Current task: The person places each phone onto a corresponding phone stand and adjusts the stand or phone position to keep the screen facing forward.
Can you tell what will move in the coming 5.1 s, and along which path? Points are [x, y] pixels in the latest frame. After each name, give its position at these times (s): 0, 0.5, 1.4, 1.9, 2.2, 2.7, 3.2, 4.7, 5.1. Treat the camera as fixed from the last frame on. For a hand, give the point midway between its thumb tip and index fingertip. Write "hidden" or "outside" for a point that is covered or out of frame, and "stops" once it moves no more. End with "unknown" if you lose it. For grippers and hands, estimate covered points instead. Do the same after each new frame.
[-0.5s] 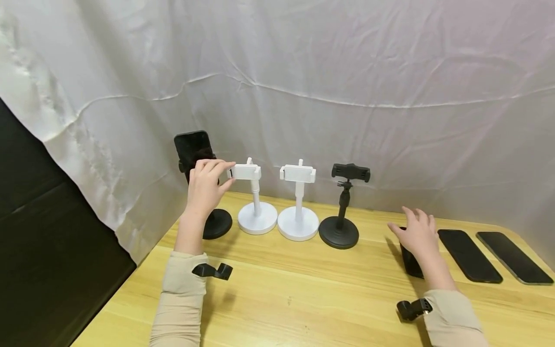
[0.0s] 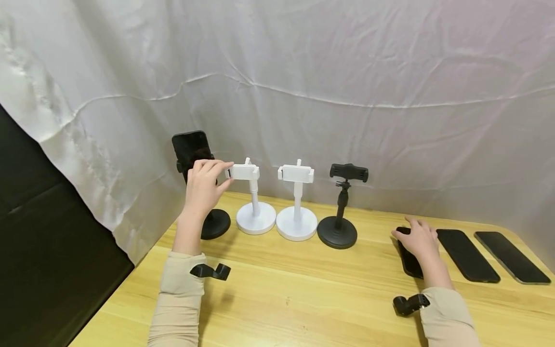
black smartphone: [415, 254] [415, 253] [416, 253] [415, 252] [416, 253] [416, 254] [416, 252] [421, 240] [421, 234]
right hand: [401, 224] [399, 230] [399, 231] [399, 231] [399, 231] [401, 232] [400, 227] [407, 215] [410, 209]

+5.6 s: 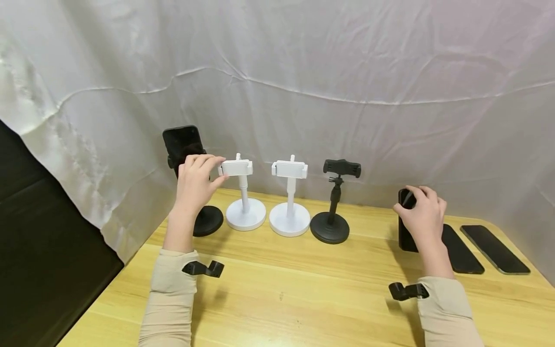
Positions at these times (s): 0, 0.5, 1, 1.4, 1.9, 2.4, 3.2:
black smartphone: [414, 221] [415, 215] [415, 208] [413, 206] [408, 204] [401, 203] [376, 205]
right hand: [403, 195] [406, 187] [406, 182] [404, 179] [398, 177] [391, 176] [364, 183]

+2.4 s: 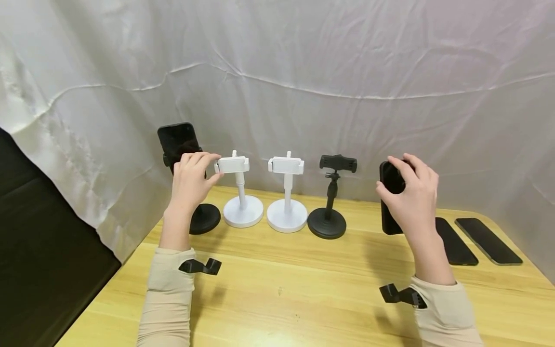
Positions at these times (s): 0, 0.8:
black smartphone: [397, 198] [372, 200]
right hand: [386, 171] [360, 178]

